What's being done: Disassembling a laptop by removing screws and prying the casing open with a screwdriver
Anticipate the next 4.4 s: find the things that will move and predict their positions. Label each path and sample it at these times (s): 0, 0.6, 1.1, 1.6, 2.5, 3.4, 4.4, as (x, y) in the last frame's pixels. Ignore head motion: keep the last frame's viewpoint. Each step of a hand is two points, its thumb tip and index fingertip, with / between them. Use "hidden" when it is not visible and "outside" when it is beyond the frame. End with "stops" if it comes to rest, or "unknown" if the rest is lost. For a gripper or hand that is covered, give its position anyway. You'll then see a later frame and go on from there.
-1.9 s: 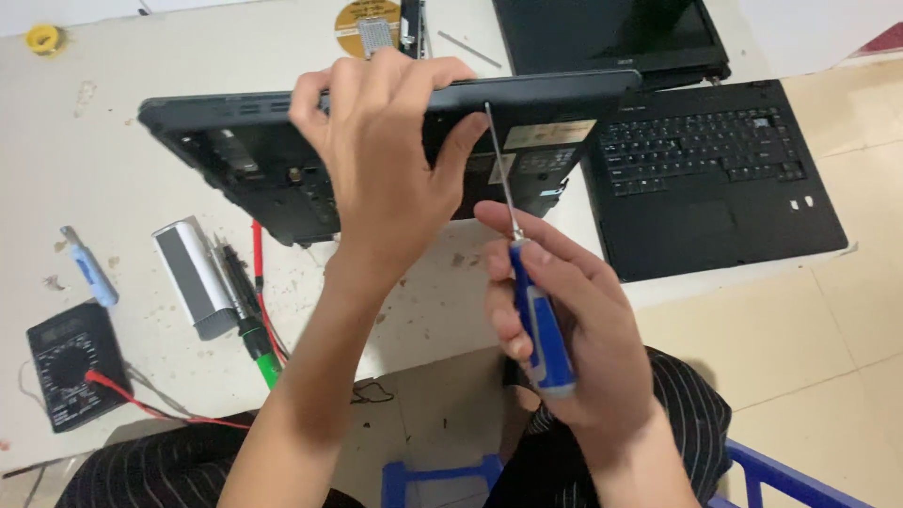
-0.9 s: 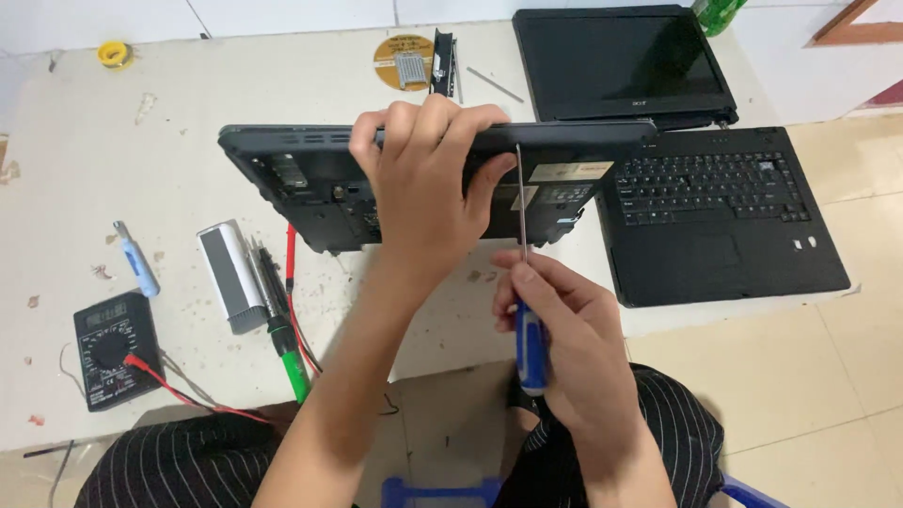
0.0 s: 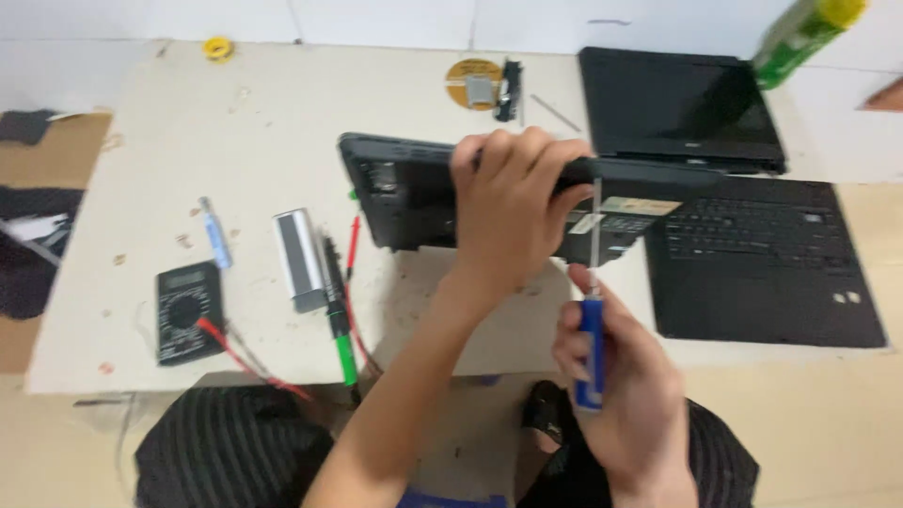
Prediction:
blue-handled screwdriver: (593, 296) (589, 303) (596, 271) (595, 262) (608, 262) (610, 270) (599, 270)
left hand: (595, 185)/(583, 155) (602, 186)/(586, 165) (585, 166)/(558, 134) (581, 154)/(566, 118) (614, 155)/(583, 133) (605, 165)/(586, 132) (620, 182)/(590, 145)
right hand: (606, 311)/(575, 275) (594, 321)/(575, 277) (614, 303)/(588, 251) (596, 280)/(584, 251) (621, 252)/(602, 240) (624, 273)/(594, 255) (595, 295)/(604, 256)

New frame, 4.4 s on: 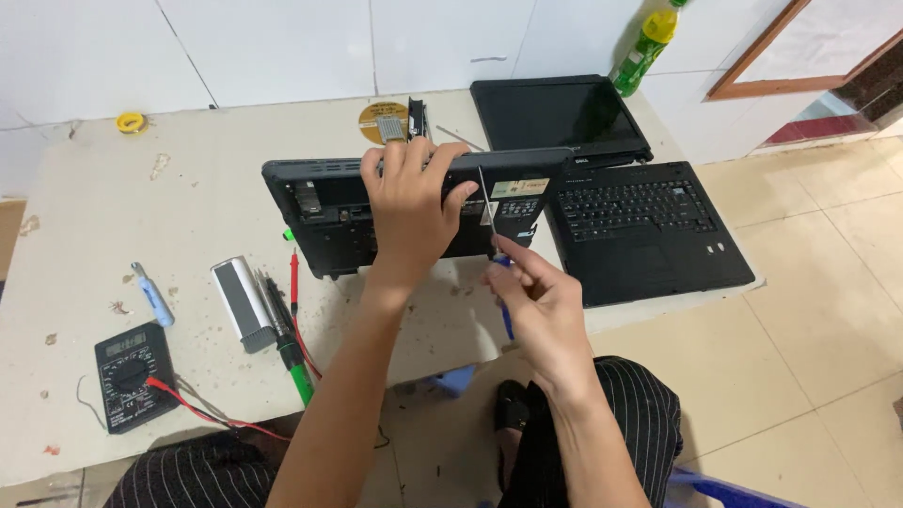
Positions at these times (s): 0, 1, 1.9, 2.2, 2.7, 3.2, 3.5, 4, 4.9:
blue-handled screwdriver: (497, 253) (498, 258) (489, 262) (490, 264) (499, 262) (477, 271) (489, 274) (487, 270) (499, 261)
black laptop with stickers and open underside bays: (418, 209) (417, 208) (414, 208) (417, 210) (418, 209) (441, 207) (417, 205) (455, 207) (421, 207)
left hand: (487, 178)/(463, 154) (486, 181)/(463, 157) (486, 184)/(460, 163) (490, 182)/(463, 161) (488, 187)/(464, 162) (449, 188)/(449, 169) (429, 185)/(400, 220) (460, 197)/(463, 165) (491, 182)/(464, 164)
right hand: (496, 273)/(500, 242) (492, 263)/(479, 244) (499, 257)/(465, 249) (494, 265)/(469, 255) (497, 263)/(478, 249) (466, 274)/(455, 259) (478, 279)/(466, 261) (483, 274)/(466, 252) (500, 260)/(476, 247)

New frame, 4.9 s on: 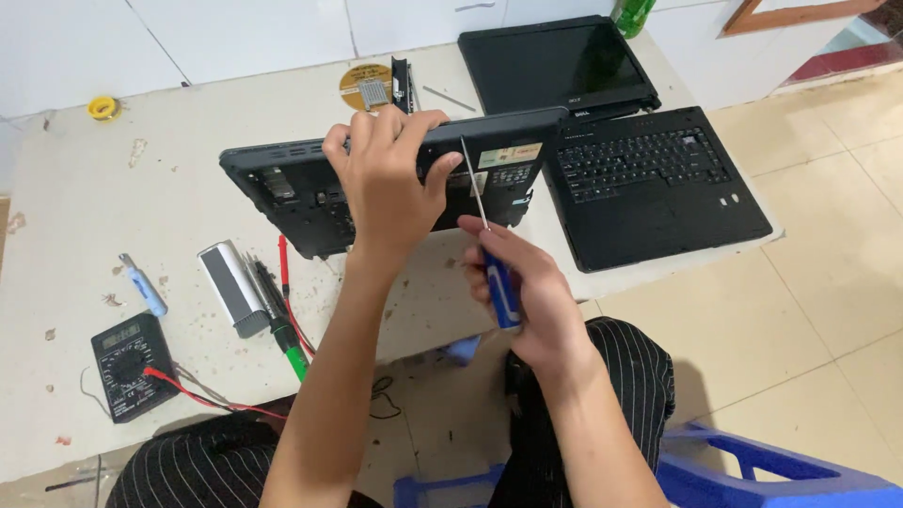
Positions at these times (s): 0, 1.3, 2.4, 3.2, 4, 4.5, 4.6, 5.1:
black laptop with stickers and open underside bays: (395, 181) (396, 180) (395, 179) (393, 179) (391, 183) (390, 182) (390, 184) (415, 189)
left hand: (470, 147)/(440, 129) (470, 146)/(443, 124) (468, 144)/(442, 125) (464, 147)/(440, 124) (464, 146)/(437, 130) (469, 153)/(437, 124) (463, 162)/(438, 120) (453, 155)/(435, 125)
right hand: (486, 234)/(463, 220) (466, 244)/(472, 213) (489, 220)/(468, 206) (505, 220)/(463, 214) (497, 231)/(462, 214) (498, 231)/(470, 222) (500, 237)/(474, 223) (515, 235)/(472, 230)

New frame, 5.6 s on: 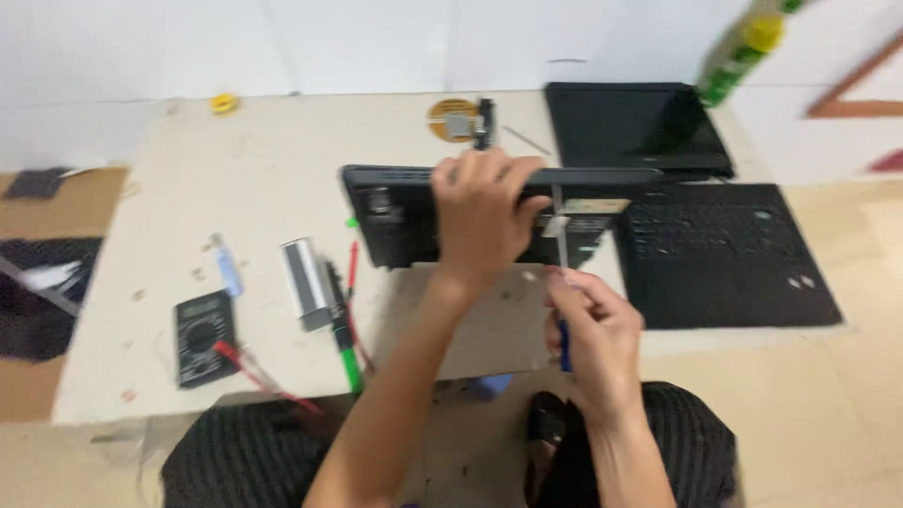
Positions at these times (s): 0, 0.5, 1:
right hand: (553, 275)/(549, 284) (559, 279)/(540, 283) (571, 300)/(542, 272)

